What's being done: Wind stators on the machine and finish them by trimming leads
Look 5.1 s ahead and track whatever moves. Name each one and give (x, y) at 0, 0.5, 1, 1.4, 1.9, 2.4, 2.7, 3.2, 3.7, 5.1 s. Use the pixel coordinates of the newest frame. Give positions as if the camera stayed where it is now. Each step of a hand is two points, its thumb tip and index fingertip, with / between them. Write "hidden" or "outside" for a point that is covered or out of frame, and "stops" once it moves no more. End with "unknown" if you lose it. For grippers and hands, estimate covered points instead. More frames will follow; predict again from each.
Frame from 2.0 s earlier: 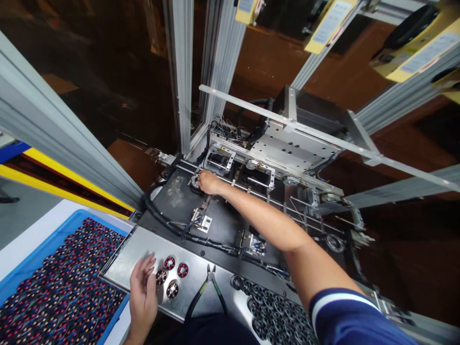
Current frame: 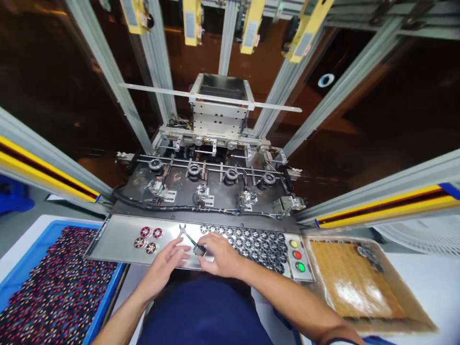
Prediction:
dark unwound stator core: (200, 250) (175, 258) (182, 255) (188, 185) (194, 171) stops
left hand: (183, 250)/(186, 241) (176, 264)/(171, 247) (182, 262)/(188, 244) (165, 237)/(159, 216) (168, 240)/(166, 226) (171, 239)/(169, 226) (181, 237)/(182, 227) (201, 249)/(208, 240) (218, 253)/(218, 247) (216, 257)/(216, 239)
right hand: (201, 258)/(198, 249) (184, 256)/(172, 249) (186, 254)/(174, 257) (188, 185)/(189, 192) (192, 171)/(190, 167) (191, 173)/(190, 169) (195, 172)/(191, 168) (208, 175)/(193, 173) (203, 169)/(192, 165) (234, 247)/(228, 249)

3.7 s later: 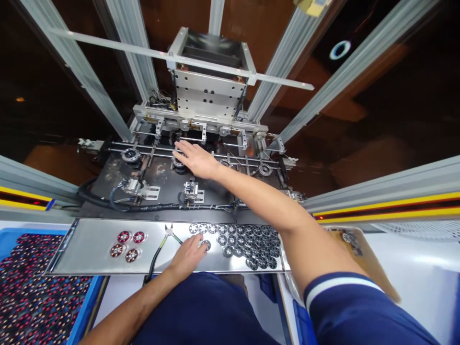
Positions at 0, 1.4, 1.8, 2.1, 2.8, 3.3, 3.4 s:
dark unwound stator core: (206, 245) (214, 262) (226, 166) stops
dark unwound stator core: (228, 252) hidden (229, 252) (219, 255) (187, 249) (174, 261) (173, 260)
left hand: (209, 253)/(209, 245) (206, 269)/(206, 248) (217, 266)/(229, 255) (217, 263)/(220, 258) (185, 255)/(183, 247) (170, 266)/(165, 255) (168, 264)/(164, 252)
right hand: (189, 161)/(176, 155) (228, 265)/(221, 268) (225, 168)/(222, 163) (224, 167)/(221, 162) (221, 168)/(219, 164) (228, 175)/(223, 169) (228, 174)/(223, 169)

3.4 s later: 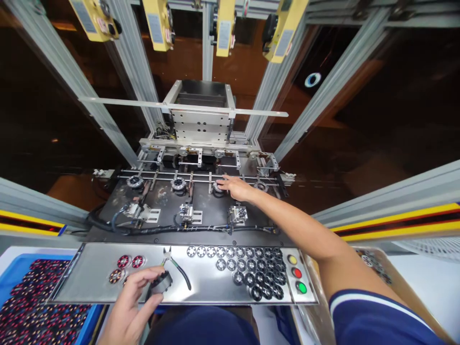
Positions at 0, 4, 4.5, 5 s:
dark unwound stator core: (161, 283) (261, 188) stops
right hand: (223, 193)/(218, 188) (276, 205)/(259, 190) (241, 191)/(220, 186) (215, 189)/(202, 185)

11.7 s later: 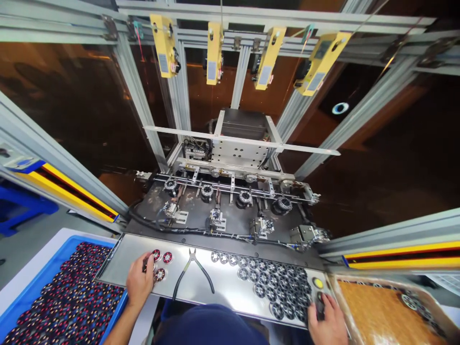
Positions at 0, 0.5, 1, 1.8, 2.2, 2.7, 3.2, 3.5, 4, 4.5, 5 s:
left hand: (153, 257)/(151, 254) (152, 258)/(151, 254) (152, 259)/(149, 255) (152, 258)/(150, 255) (153, 257)/(150, 254) (153, 257)/(150, 254) (153, 258)/(150, 253) (152, 258)/(150, 253) (153, 257)/(149, 253) (146, 260)/(144, 254) (120, 268)/(123, 262)
right hand: (312, 303)/(321, 292) (312, 302)/(320, 291) (314, 305)/(321, 294) (314, 304)/(321, 295) (313, 303)/(321, 293) (311, 302)/(320, 292) (313, 312)/(317, 298) (315, 310)/(319, 297) (321, 311)/(324, 297) (323, 273)/(324, 263) (169, 194)/(170, 190)

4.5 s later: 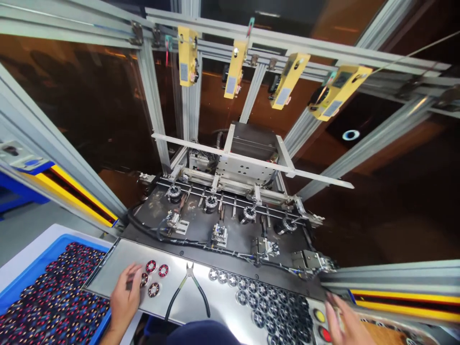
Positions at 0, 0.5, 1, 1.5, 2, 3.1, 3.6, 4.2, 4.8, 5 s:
left hand: (140, 273)/(137, 265) (111, 281)/(115, 273) (146, 216)/(149, 211) (175, 203)/(178, 192) (172, 205)/(176, 193) (212, 215)/(214, 203) (208, 217)/(213, 204) (230, 215)/(225, 210) (243, 227)/(250, 216) (242, 227)/(250, 216)
right hand: (328, 308)/(327, 296) (171, 202)/(172, 198) (177, 193)/(180, 190) (176, 188)/(179, 188) (210, 201)/(212, 202) (214, 194)/(217, 193) (213, 197)/(215, 198) (253, 215)/(254, 214) (251, 199)/(252, 199) (256, 199)/(256, 198)

